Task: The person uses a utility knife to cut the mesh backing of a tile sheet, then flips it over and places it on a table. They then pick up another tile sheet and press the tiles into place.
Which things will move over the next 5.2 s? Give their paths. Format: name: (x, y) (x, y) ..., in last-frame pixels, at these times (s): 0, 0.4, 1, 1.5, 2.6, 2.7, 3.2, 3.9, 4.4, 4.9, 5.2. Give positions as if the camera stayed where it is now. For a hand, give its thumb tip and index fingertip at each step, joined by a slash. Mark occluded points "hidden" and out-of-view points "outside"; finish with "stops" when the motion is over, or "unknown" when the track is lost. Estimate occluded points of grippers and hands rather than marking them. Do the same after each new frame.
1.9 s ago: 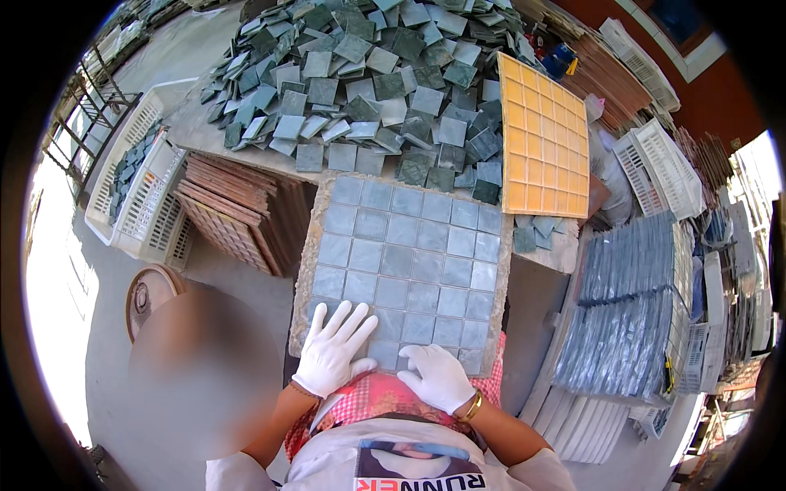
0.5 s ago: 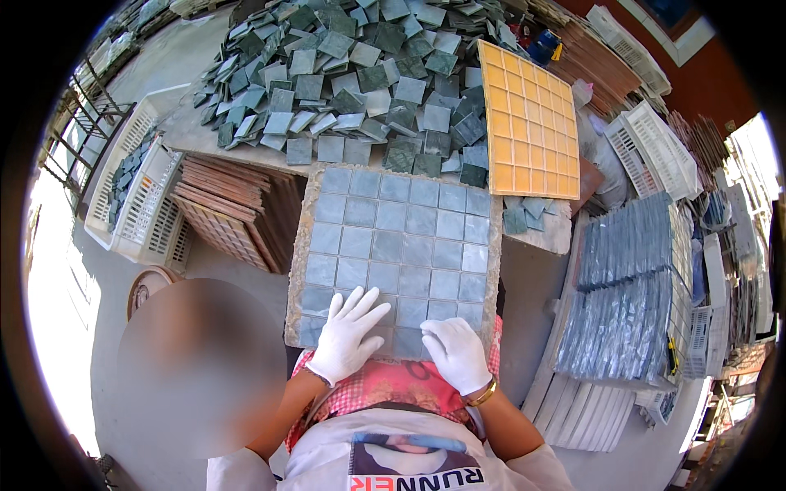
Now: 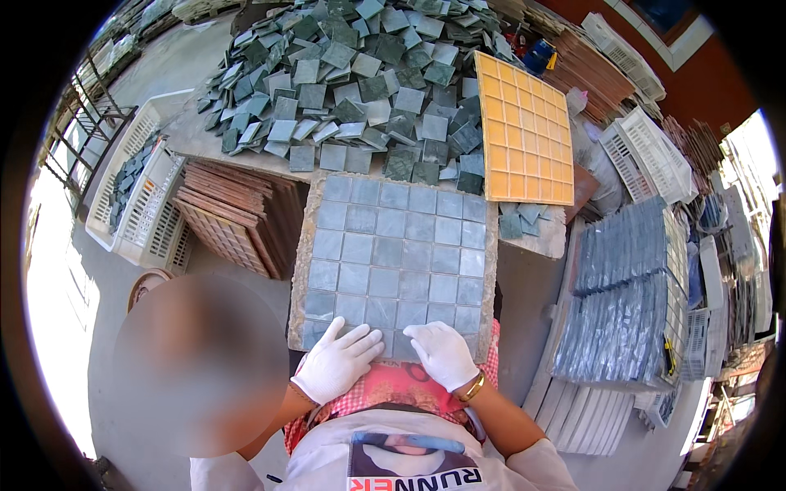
blue-gray square stone tile: (411, 315) (411, 315) (411, 315) (460, 291) (365, 328) (360, 330) (363, 334) (369, 334) (411, 326) (411, 313) (412, 314)
left hand: (367, 367)/(378, 345) (381, 365)/(394, 340) (381, 334)/(388, 300) (379, 335)/(386, 301) (361, 334)/(361, 320) (356, 336)/(356, 321) (358, 339)/(357, 322) (356, 340)/(365, 325) (376, 344)/(384, 323) (362, 339)/(368, 321) (370, 341)/(375, 326)
right hand: (413, 343)/(410, 333) (428, 324)/(428, 314) (415, 320)/(419, 302) (465, 295)/(466, 282) (414, 303)/(411, 295) (462, 288)/(459, 279) (423, 319)/(424, 312) (456, 293)/(463, 295) (422, 322)/(419, 308) (412, 323)/(412, 304) (413, 323)/(413, 303)

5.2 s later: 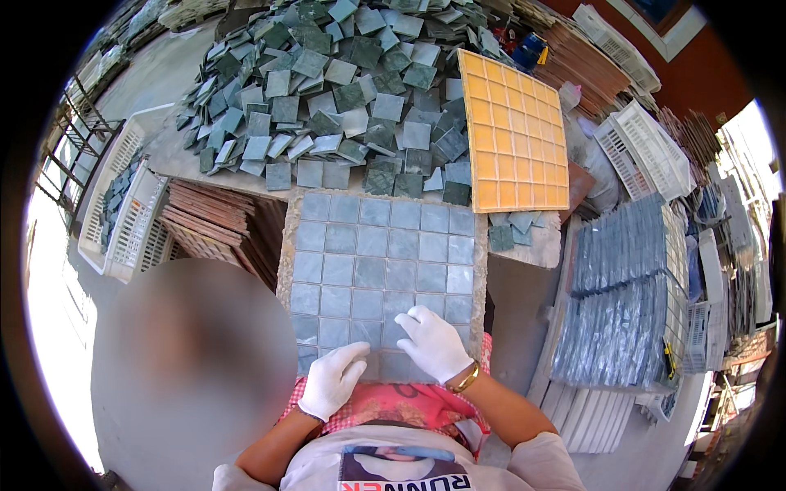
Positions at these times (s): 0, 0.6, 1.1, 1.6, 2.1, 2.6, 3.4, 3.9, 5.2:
blue-gray square stone tile: (397, 334) (397, 334) (397, 334) (397, 334) (397, 334) (397, 334) (389, 349) (384, 376) (394, 308)
green-gray square stone tile: (500, 238) (500, 238) (500, 238) (500, 238) (500, 238) (500, 238) (497, 253) (397, 357) (403, 310)
left hand: (357, 362)/(362, 347) (350, 359)/(356, 345) (356, 362)/(363, 346) (376, 367)/(387, 340) (384, 374)/(401, 346) (388, 357)/(401, 332) (371, 365)/(380, 352) (369, 367)/(377, 351) (387, 315)/(394, 292)
right hand: (402, 342)/(400, 321) (403, 331)/(402, 326) (407, 337)/(408, 324) (405, 337)/(410, 337) (441, 310)/(438, 309) (484, 283)/(484, 281) (496, 261)/(505, 256) (404, 365)/(409, 355) (407, 319)/(406, 302)

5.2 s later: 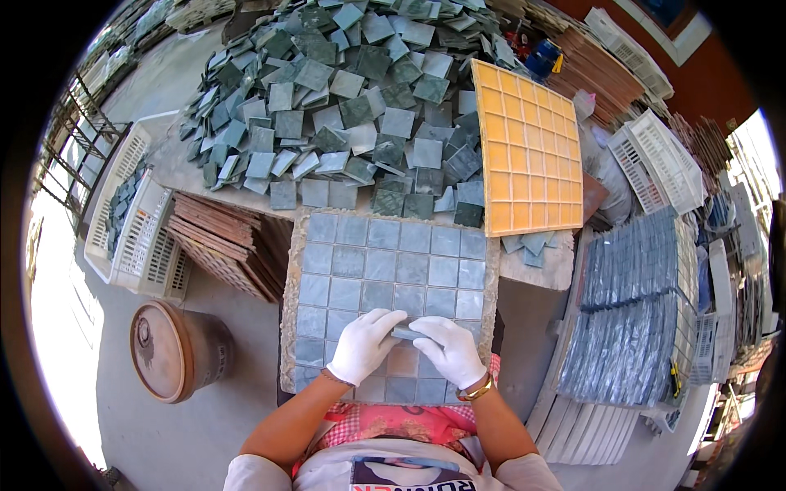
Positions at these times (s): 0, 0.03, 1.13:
blue-gray square stone tile: (403, 334) (402, 334) (351, 301)
green-gray square stone tile: (411, 333) (411, 333) (405, 368)
left hand: (395, 337)/(403, 314) (396, 337)/(404, 314) (352, 308)/(353, 298)
right hand: (415, 343)/(415, 325) (416, 342)/(415, 326) (407, 387)/(409, 375)

